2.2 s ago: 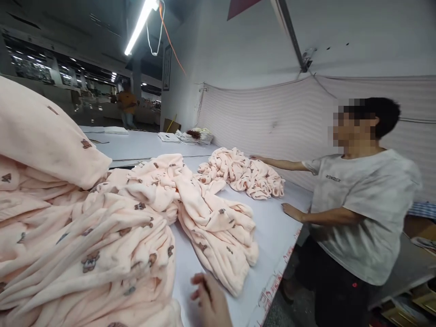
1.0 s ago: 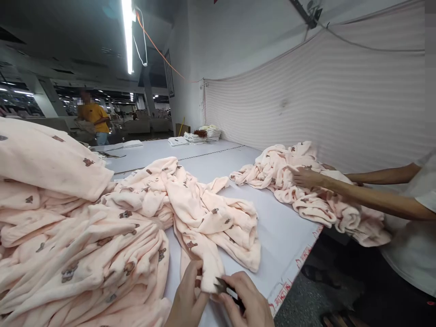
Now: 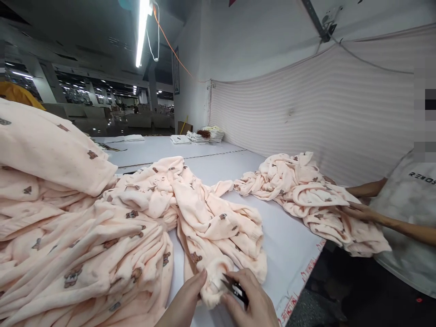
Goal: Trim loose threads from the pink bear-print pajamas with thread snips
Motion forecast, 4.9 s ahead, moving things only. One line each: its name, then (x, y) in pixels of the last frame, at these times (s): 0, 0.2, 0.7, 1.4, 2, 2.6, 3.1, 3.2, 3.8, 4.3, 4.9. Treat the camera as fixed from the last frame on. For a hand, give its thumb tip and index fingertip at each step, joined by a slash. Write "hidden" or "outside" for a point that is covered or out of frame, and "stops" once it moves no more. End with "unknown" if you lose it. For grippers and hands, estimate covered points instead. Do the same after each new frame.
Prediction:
black thread snips: (234, 288) (226, 283) (233, 279) (239, 235) (235, 251) (225, 254) (226, 253) (224, 253) (216, 258) (224, 258) (225, 258)
pink bear-print pajama top: (204, 223) (204, 223) (205, 222) (204, 210) (202, 211) (199, 212) (197, 213) (197, 212) (194, 212) (197, 213) (198, 213)
left hand: (209, 267)/(224, 271) (211, 266)/(224, 268) (209, 265)/(220, 273) (216, 256)/(219, 254) (208, 259)/(216, 247) (199, 264)/(210, 242) (196, 262)/(205, 240) (196, 261)/(202, 239) (199, 254)/(203, 253) (200, 255)/(211, 248) (202, 252)/(213, 252)
right hand: (225, 287)/(225, 277) (225, 287)/(220, 271) (228, 276)/(220, 271) (234, 233)/(233, 236) (232, 252)/(227, 242) (222, 255)/(216, 247) (218, 256)/(216, 244) (215, 262)/(218, 241) (213, 259)/(211, 250) (216, 256)/(212, 253) (219, 255)/(216, 258)

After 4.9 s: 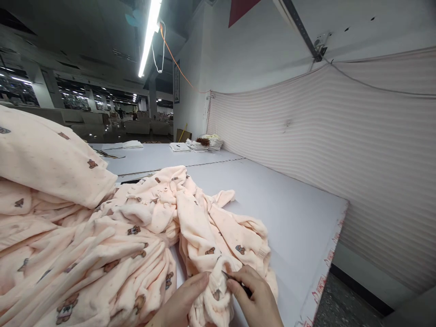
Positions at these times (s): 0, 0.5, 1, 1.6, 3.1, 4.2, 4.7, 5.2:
black thread snips: (238, 282) (241, 313) (237, 303) (235, 306) (252, 278) (241, 286) (254, 283) (280, 267)
left hand: (213, 275)/(224, 276) (203, 295)/(213, 284) (190, 304)/(203, 302) (190, 296)/(197, 298) (205, 321)/(203, 309) (218, 270)/(228, 266) (221, 285)/(222, 286) unknown
right hand: (231, 278)/(227, 282) (224, 309)/outside (232, 307)/(227, 287) (232, 311)/(225, 292) (245, 276)/(242, 282) (236, 284)/(231, 274) (245, 281)/(240, 275) (276, 267)/(272, 256)

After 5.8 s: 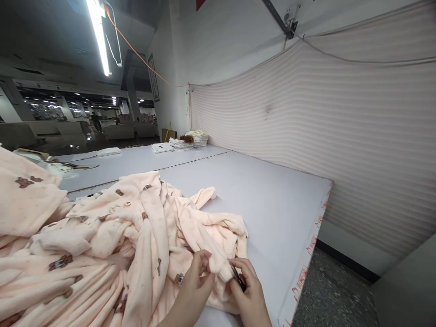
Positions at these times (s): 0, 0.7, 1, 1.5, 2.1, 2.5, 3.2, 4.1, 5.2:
black thread snips: (238, 276) (230, 299) (226, 287) (233, 287) (229, 291) (221, 306) (220, 307) (238, 310) (231, 295)
pink bear-print pajama top: (174, 236) (170, 241) (166, 242) (165, 241) (166, 243) (164, 244) (166, 244) (171, 243) (169, 242)
left hand: (216, 272)/(213, 257) (197, 307)/(198, 274) (190, 296)/(190, 271) (204, 321)/(198, 300) (198, 300)/(207, 302) (191, 289)/(208, 290) (197, 295)/(211, 305) (212, 322)/(218, 295) (208, 297)/(208, 314)
right hand: (233, 278)/(227, 265) (226, 296)/(227, 267) (214, 285)/(213, 284) (221, 279)/(220, 285) (223, 285)/(227, 290) (215, 306)/(210, 293) (217, 310)/(212, 295) (232, 311)/(230, 308) (227, 293)/(230, 298)

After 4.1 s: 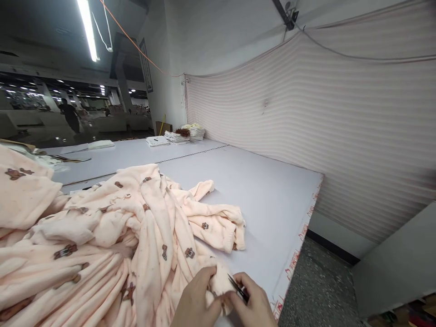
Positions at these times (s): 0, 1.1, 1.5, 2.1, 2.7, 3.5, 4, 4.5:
black thread snips: (238, 289) (232, 276) (229, 285) (234, 236) (237, 242) (232, 243) (230, 242) (237, 240)
pink bear-print pajama top: (174, 232) (172, 231) (174, 231) (173, 225) (176, 222) (176, 220) stops
left hand: (215, 299)/(220, 276) (212, 278)/(211, 293) (209, 273)/(215, 281) unknown
right hand: (233, 289)/(231, 288) (228, 275)/(231, 279) (222, 287)/(215, 280) (234, 240)/(229, 240) (234, 242)/(231, 239) (230, 245)/(228, 236) (228, 243)/(223, 240) (233, 237)/(230, 233)

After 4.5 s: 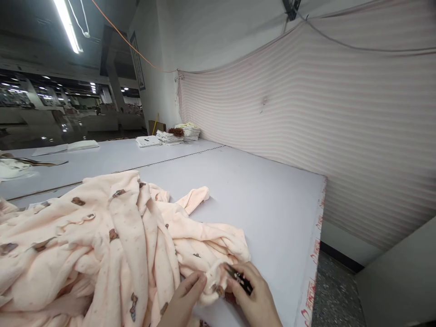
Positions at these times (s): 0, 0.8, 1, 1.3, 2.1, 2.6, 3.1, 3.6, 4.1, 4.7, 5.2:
black thread snips: (238, 279) (240, 280) (242, 275) (234, 287) (230, 287) (255, 290) (254, 265) (241, 304) (238, 276) (229, 275) (227, 285)
left hand: (208, 273)/(211, 287) (208, 286)/(212, 277) (211, 291)/(214, 288) (206, 286)/(216, 274) (205, 274)/(216, 283) (209, 284)/(211, 295) unknown
right hand: (233, 274)/(229, 265) (232, 277)/(233, 272) (241, 274)/(239, 268) (225, 286)/(220, 276) (228, 292)/(220, 287) (246, 284)/(240, 280) (248, 263)/(246, 271) (236, 298)/(230, 292) (229, 271)/(231, 287) (226, 273)/(229, 279) (225, 282)/(218, 277)

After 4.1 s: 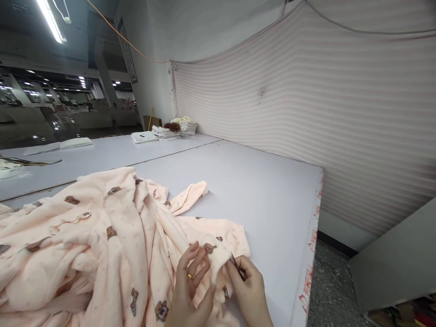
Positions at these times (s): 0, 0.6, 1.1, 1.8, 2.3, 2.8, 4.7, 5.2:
black thread snips: (238, 268) (229, 267) (228, 277) (233, 280) (253, 240) (249, 255) (220, 213) (248, 227)
pink bear-print pajama top: (150, 247) (149, 247) (150, 247) (152, 245) (151, 239) (150, 241) (140, 233) (149, 237)
left hand: (208, 281)/(198, 254) (205, 268)/(214, 264) (207, 268)/(219, 268) (208, 294)/(207, 294) (222, 302)/(228, 295) (221, 264)/(224, 256) unknown
right hand: (229, 263)/(231, 279) (226, 265)/(229, 271) (225, 275)/(218, 270) (235, 280)/(227, 271) (251, 243)/(247, 246) (245, 255)/(243, 253) (222, 217)/(220, 219) (255, 235)/(243, 217)

